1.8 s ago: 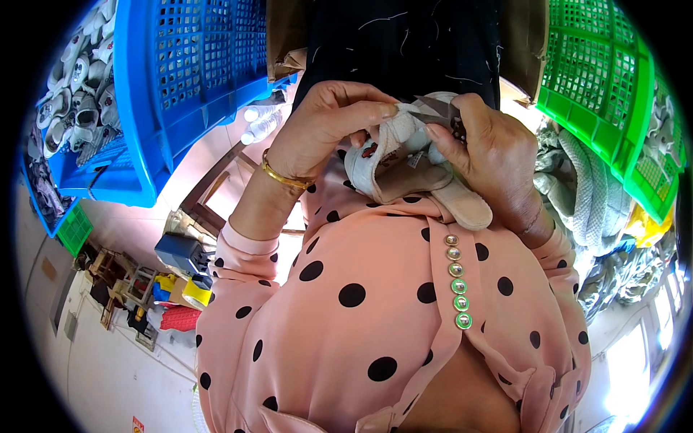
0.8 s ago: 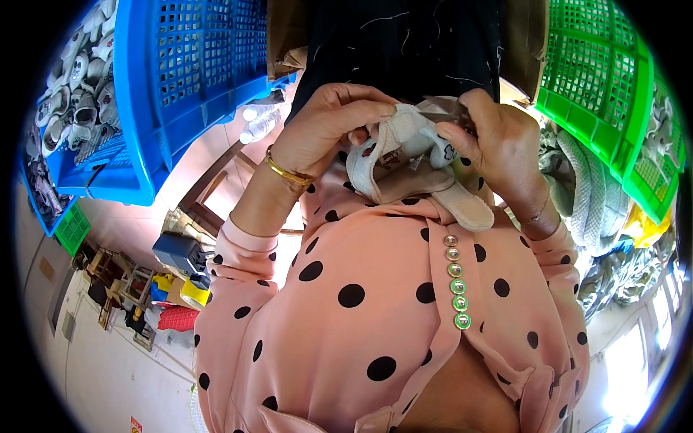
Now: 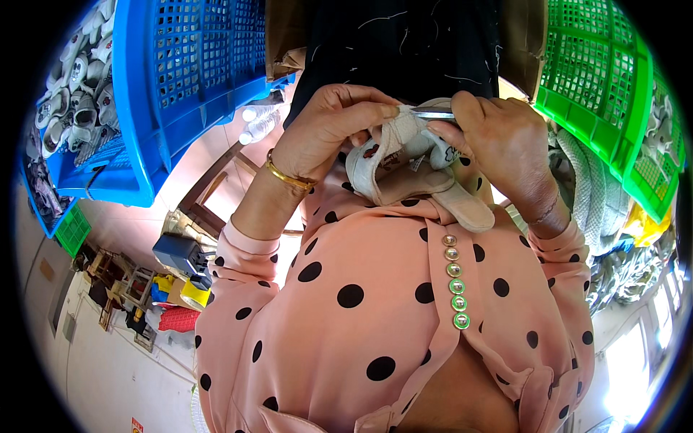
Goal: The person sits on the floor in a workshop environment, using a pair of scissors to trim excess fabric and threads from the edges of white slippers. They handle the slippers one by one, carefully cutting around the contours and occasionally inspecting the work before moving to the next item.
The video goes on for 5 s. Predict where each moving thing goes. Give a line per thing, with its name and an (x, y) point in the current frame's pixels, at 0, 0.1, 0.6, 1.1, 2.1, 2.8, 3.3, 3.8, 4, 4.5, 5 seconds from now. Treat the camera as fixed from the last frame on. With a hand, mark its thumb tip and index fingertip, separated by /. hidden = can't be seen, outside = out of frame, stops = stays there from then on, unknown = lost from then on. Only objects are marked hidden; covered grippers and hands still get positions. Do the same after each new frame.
small white shoe with strap and tractor print: (406, 158) (406, 158) (405, 157) (411, 145) (434, 70) (444, 73) (442, 71) (427, 73) (428, 72) (417, 73) (414, 73)
metal thread-snipping scissors: (439, 113) (439, 113) (447, 107) (451, 51) hidden (480, 97) (480, 95) (479, 96) (475, 93) (435, 62) (411, 76)
left hand: (389, 110)/(397, 105) (387, 109)/(399, 109) (393, 117)/(403, 109) (397, 106)/(402, 100) (382, 90)/(390, 79) (425, 91)/(435, 84) (425, 83)/(430, 78) (317, 21)/(309, 6) (378, 74)/(389, 52) (375, 75)/(377, 65) (383, 77)/(382, 68)
right hand: (432, 129)/(469, 119) (434, 130)/(469, 120) (421, 124)/(436, 95) (454, 70)/(462, 58) (478, 96)/(475, 88) (463, 92)/(466, 95) (462, 91)/(463, 95) (458, 92)/(467, 97) (454, 94)/(465, 93) (426, 85)/(462, 56) (414, 95)/(443, 73)

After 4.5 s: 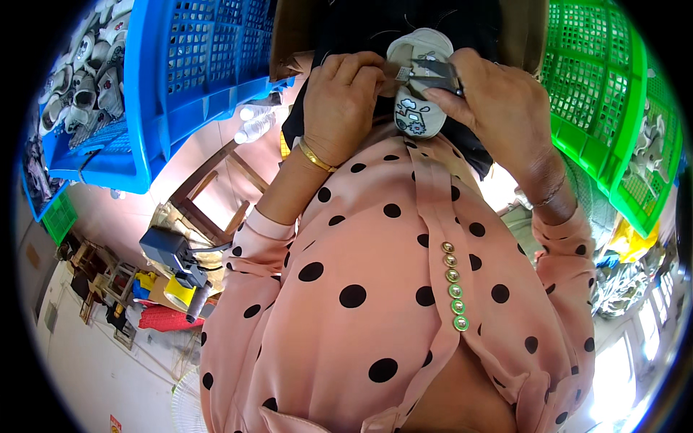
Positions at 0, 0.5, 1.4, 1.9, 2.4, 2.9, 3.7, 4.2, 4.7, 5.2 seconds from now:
small white shoe with strap and tractor print: (419, 84) (416, 85) (417, 84) (418, 81) (416, 79) (420, 85) (417, 130) stops
metal thread-snipping scissors: (439, 76) (414, 87) (421, 90) (419, 90) (418, 92) (443, 42) (467, 94) (467, 97) (468, 92) (465, 91)
left hand: (379, 83)/(381, 74) (385, 86)/(386, 77) (383, 92)/(379, 86) (384, 91)/(378, 86) (371, 83)/(371, 78) (382, 89)/(367, 46) (421, 101)/(430, 89) (417, 112)/(421, 105) (425, 99)/(434, 91) (421, 109)/(430, 104)
right hand: (428, 97)/(464, 71) (415, 105)/(444, 86) (432, 136)/(444, 110) (430, 127)/(443, 103) (426, 128)/(445, 104) (430, 60)/(457, 28) (464, 106)/(469, 109) (464, 110)/(468, 108) (466, 103)/(473, 106) (464, 105)/(472, 106)

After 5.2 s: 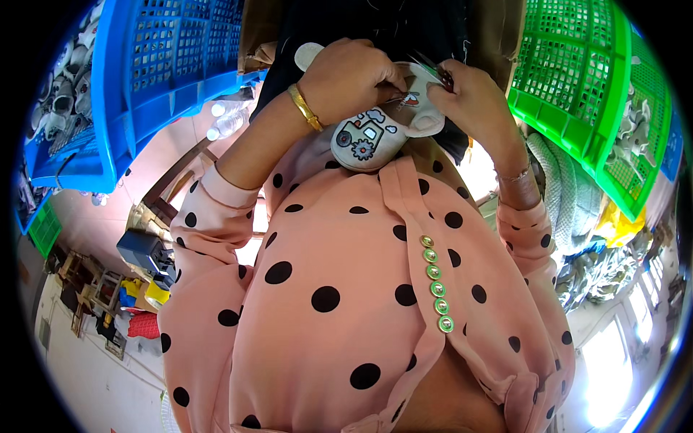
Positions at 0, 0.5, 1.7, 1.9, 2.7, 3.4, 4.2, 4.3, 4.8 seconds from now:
small white shoe with strap and tractor print: (384, 117) (385, 119) (382, 120) (384, 122) (382, 120) (386, 120) (398, 125) stops
metal thread-snipping scissors: (436, 73) (422, 69) (446, 79) (438, 75) (432, 75) (447, 93) (436, 88) stops
left hand: (390, 93)/(399, 87) (376, 93)/(400, 90) (389, 92)/(394, 87) (389, 94)/(393, 89) (386, 81)/(396, 79) (401, 89)/(406, 85) (406, 95)/(417, 89) stops
right hand: (435, 85)/(445, 87) (424, 83)/(437, 72) (432, 91)/(463, 77) (427, 88)/(453, 84) (435, 89)/(445, 92) (453, 105)/(483, 104) (470, 104)/(468, 106) stops

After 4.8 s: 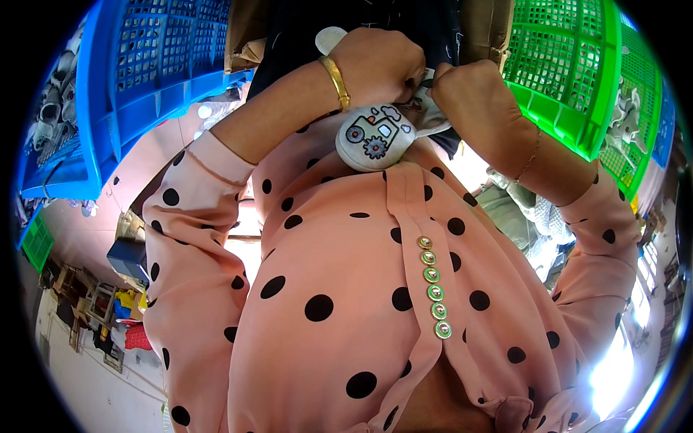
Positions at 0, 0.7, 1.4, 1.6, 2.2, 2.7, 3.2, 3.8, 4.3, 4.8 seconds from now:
small white shoe with strap and tractor print: (392, 121) (389, 121) (409, 65) (396, 63) (397, 74) (386, 70) (381, 72) (386, 27) (431, 2) hidden
metal thread-snipping scissors: (429, 82) (441, 89) (475, 70) (444, 70) (443, 74) (444, 77) (452, 73) (470, 39) (531, 17) (591, 33)
left hand: (400, 88)/(409, 84) (392, 46)/(388, 38) (367, 5)/outside (396, 113)/(408, 94) (386, 105)/(405, 87) (369, 122)/(389, 105) (365, 131)/(386, 115) (412, 93)/(429, 64) (382, 73)/(334, 65) (120, 43)/(122, 39)
right hand: (461, 96)/(458, 96) (435, 106)/(469, 99) (453, 74)/(461, 77) (436, 81)/(441, 77) (425, 75)/(428, 69) (423, 79)/(425, 74) (428, 74)/(427, 73) (435, 34)/(435, 43) (498, 14)/(494, 17) (605, 37)/(570, 17)

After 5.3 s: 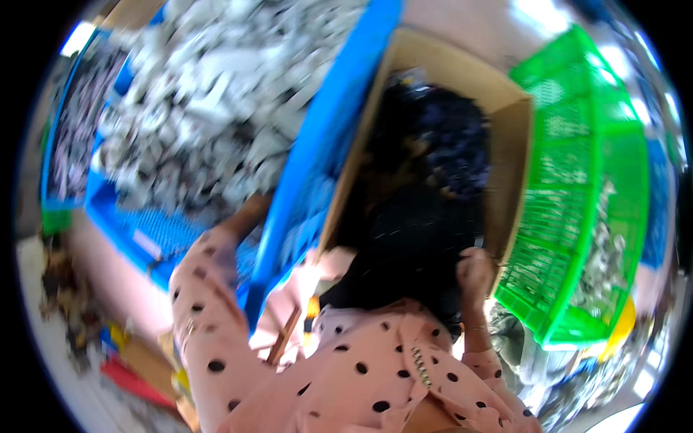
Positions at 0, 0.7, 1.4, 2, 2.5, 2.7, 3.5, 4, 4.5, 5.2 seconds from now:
metal thread-snipping scissors: (512, 247) (449, 245) (453, 269) (456, 283) (453, 295) (446, 296) (437, 287) (430, 294) (437, 296) (446, 298)
small white shoe with strap: hidden (304, 227) (383, 272) (428, 296) (424, 302) (422, 301) (421, 299) (416, 303) stops
left hand: (278, 210)/(276, 204) (242, 246)/(229, 201) (504, 424)/(531, 419) (439, 288)/(435, 287) (414, 310)/(428, 283) (417, 308)/(429, 280) (418, 311)/(427, 279) (411, 312)/(421, 282) (419, 306)/(425, 278) (420, 308)/(425, 287)
right hand: (479, 249)/(464, 256) (441, 253)/(411, 251) (423, 300)/(428, 303) (442, 284)/(440, 300) (439, 296)/(435, 313) (437, 301)/(432, 305) (429, 297)/(438, 294) (437, 290)/(420, 301) (437, 296)/(424, 303) (439, 307)/(446, 300)

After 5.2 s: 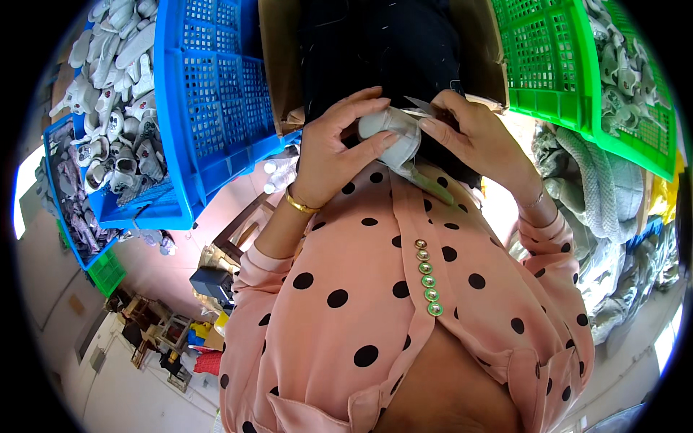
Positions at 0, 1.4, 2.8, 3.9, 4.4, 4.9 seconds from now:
metal thread-snipping scissors: (431, 110) (400, 112) (415, 78) (410, 83) stops
small white shoe with strap: (390, 136) (384, 128) (406, 118) (401, 117) stops
left hand: (392, 137)/(385, 104) (362, 97)/(371, 102) (385, 120)/(376, 113) (374, 125)/(373, 122) (383, 119)/(375, 109) (382, 111)/(376, 109)
right hand: (421, 126)/(437, 117) (403, 130)/(433, 117) (399, 96)/(401, 82) (391, 99)/(405, 86) stops

